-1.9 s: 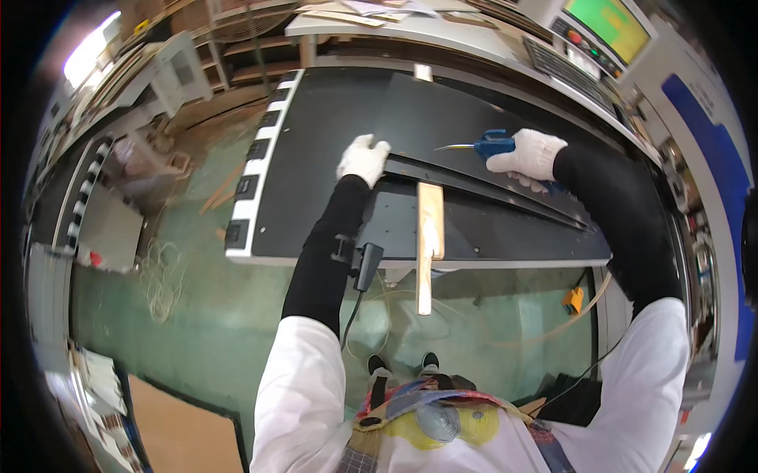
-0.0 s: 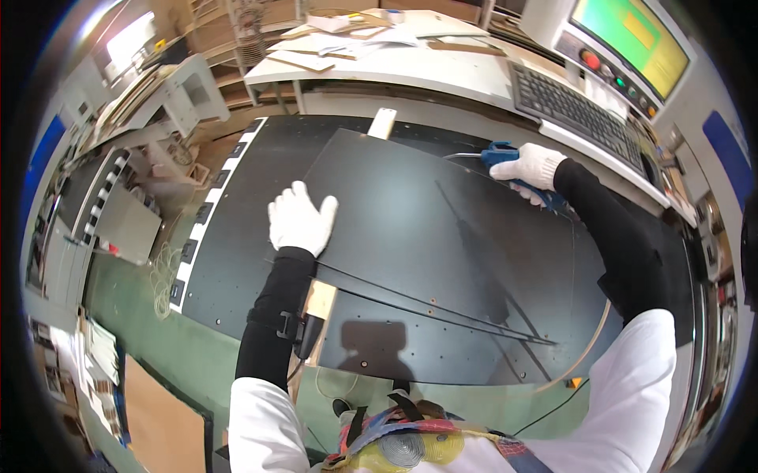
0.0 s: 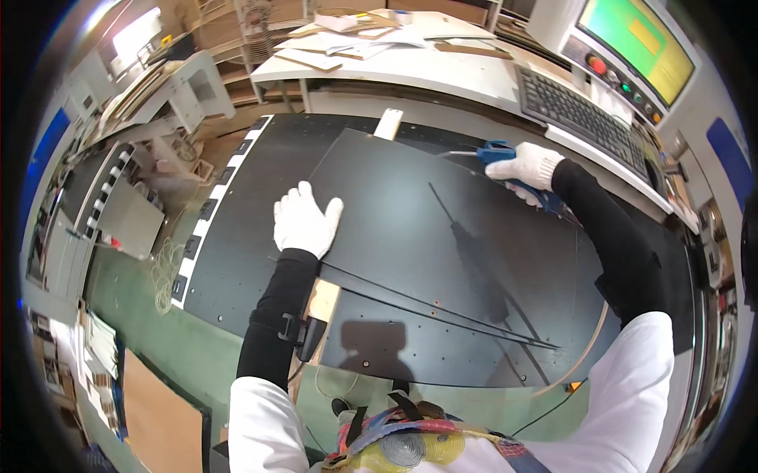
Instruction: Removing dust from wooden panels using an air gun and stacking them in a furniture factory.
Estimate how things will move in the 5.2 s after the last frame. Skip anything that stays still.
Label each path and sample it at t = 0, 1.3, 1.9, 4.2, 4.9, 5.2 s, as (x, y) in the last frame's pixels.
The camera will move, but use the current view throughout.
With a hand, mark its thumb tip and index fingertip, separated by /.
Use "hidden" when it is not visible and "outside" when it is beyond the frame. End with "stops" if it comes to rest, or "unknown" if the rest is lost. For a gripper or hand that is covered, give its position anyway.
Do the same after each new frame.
blue air gun: (496, 153) (631, 229) (566, 298) hidden hidden hidden
left hand: (335, 201)/(305, 189) (411, 348)/(435, 299) (395, 311)/(404, 261) (463, 452)/(464, 442) (597, 388)/(612, 373) (598, 371)/(614, 359)
right hand: (489, 172)/(512, 184) (612, 242)/(626, 253) (571, 269)/(563, 274) outside outside (555, 461)/(550, 459)

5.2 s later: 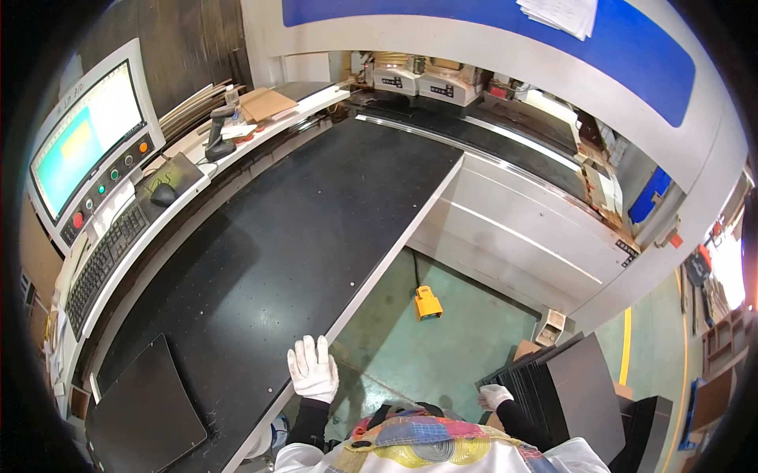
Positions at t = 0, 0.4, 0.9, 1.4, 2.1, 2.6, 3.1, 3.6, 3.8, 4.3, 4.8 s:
right hand: (483, 391)/(478, 394) (465, 394)/(468, 395) (504, 354)/(506, 350) (561, 399)/(571, 391) (545, 408)/(560, 401) stops

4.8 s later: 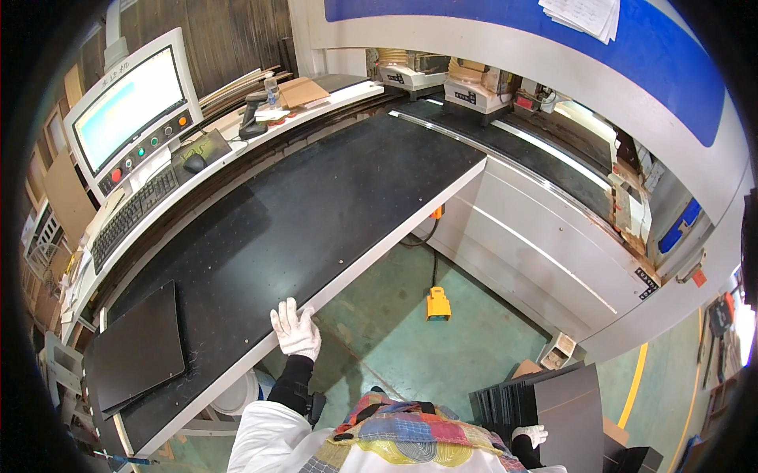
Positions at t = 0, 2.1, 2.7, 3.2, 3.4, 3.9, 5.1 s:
left hand: (307, 324)/(308, 311) (308, 330)/(309, 316) (312, 323)/(312, 310) (306, 322)/(307, 310) (307, 321)/(308, 310) (309, 331)/(308, 314) (357, 407)/(351, 408)
right hand: (524, 430)/(543, 428) (519, 425)/(525, 428) (531, 429)/(543, 428) (523, 430)/(543, 428) (524, 430)/(543, 429) (523, 430)/(542, 428) (524, 426)/(536, 426)

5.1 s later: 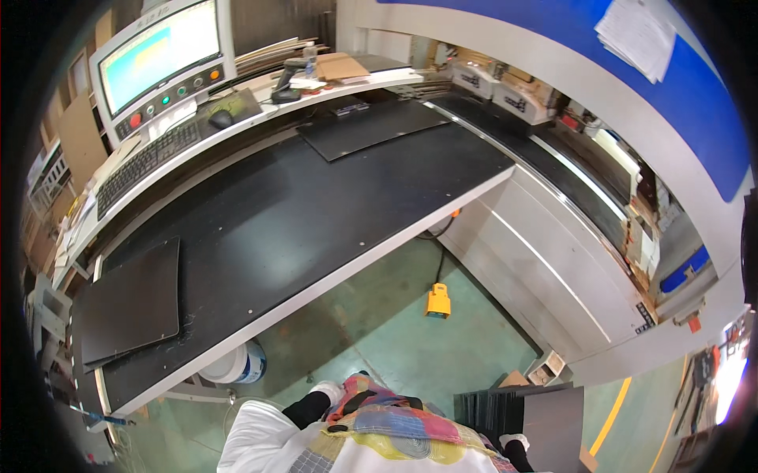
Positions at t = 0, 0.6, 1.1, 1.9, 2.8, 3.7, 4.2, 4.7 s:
black panel with drilled holes: (373, 128) (373, 128) (370, 128) (337, 265) (135, 306) hidden hidden hidden
black rectangular panel: (553, 428) (553, 428) (553, 428) (553, 428) (553, 428) (553, 428) (569, 453) (568, 458)
left hand: (347, 392)/(341, 392) (338, 351)/(337, 347) (331, 353)/(326, 354) (287, 351)/(283, 361) (108, 344)/(103, 344) (311, 342)/(325, 332) (522, 408)/(532, 392) (513, 404)/(519, 387)
right hand: (506, 437)/(517, 439) (370, 186)/(371, 167) (351, 168)/(357, 160) (435, 193)/(445, 187) (220, 281)/(241, 273) (462, 400)/(453, 396) outside outside

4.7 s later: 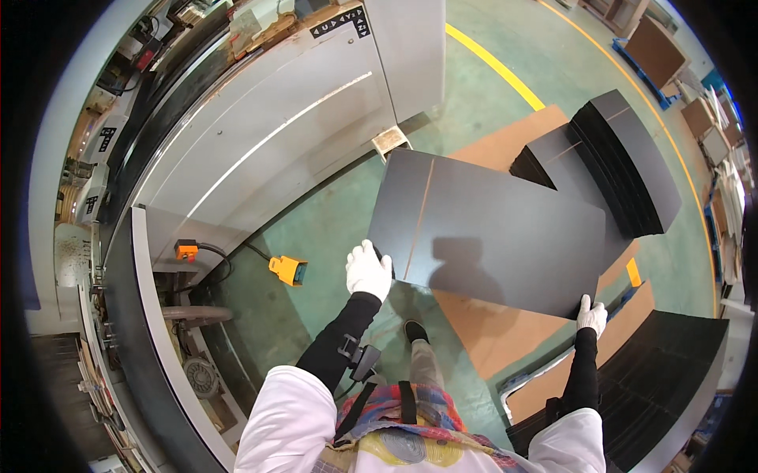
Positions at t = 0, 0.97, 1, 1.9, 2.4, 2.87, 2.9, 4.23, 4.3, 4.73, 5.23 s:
black rectangular panel: (491, 233) (482, 206) (475, 201) (161, 300) (123, 313) (113, 293) (112, 293) (114, 290) (114, 291) (113, 288) (106, 280)
left hand: (385, 260)/(367, 244) (345, 233)/(354, 231) (346, 236)/(356, 234) (171, 393)/(164, 397) (152, 362)/(146, 370) (131, 336)/(131, 345) (131, 336)/(131, 345) (125, 320)/(124, 329) stops
right hand: (585, 297)/(594, 306) (615, 217)/(603, 216) (608, 214)/(595, 214) (183, 176)/(196, 166) (146, 300)/(135, 300) (129, 283)/(122, 283) (128, 283)/(121, 283) (126, 267)/(120, 267) (126, 267)/(120, 266) (125, 264)/(120, 263) (127, 254)/(121, 247)

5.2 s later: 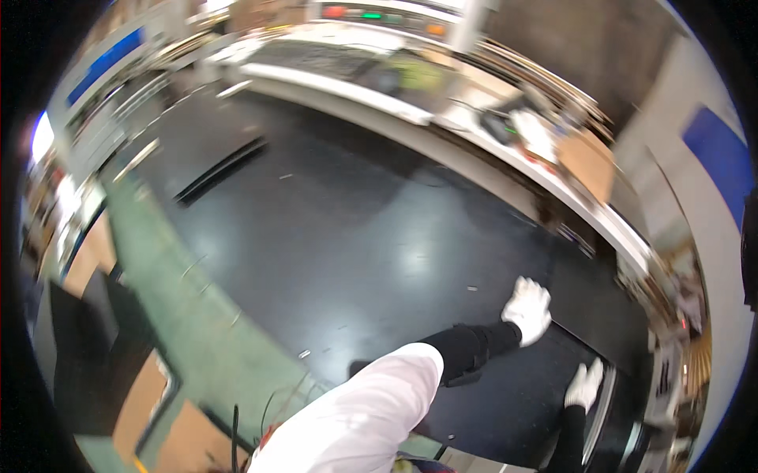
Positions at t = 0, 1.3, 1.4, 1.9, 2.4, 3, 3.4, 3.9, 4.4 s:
blue air gun: hidden (119, 180) (119, 180) (118, 184) (130, 142) (185, 106) (203, 104) (157, 145) (178, 139)
left hand: (533, 314)/(526, 299) (124, 380)/(123, 378) (119, 372)/(119, 372) (100, 315)/(101, 314) (135, 195)/(136, 176) (156, 191)/(159, 170) stops
right hand: (577, 363)/(590, 355) (121, 227)/(128, 217) (124, 206)/(134, 200) (114, 190)/(122, 187) (123, 151)/(132, 156) (182, 113)/(186, 118) (200, 114)/(203, 117) (152, 155)/(154, 158) (172, 153)/(173, 156)

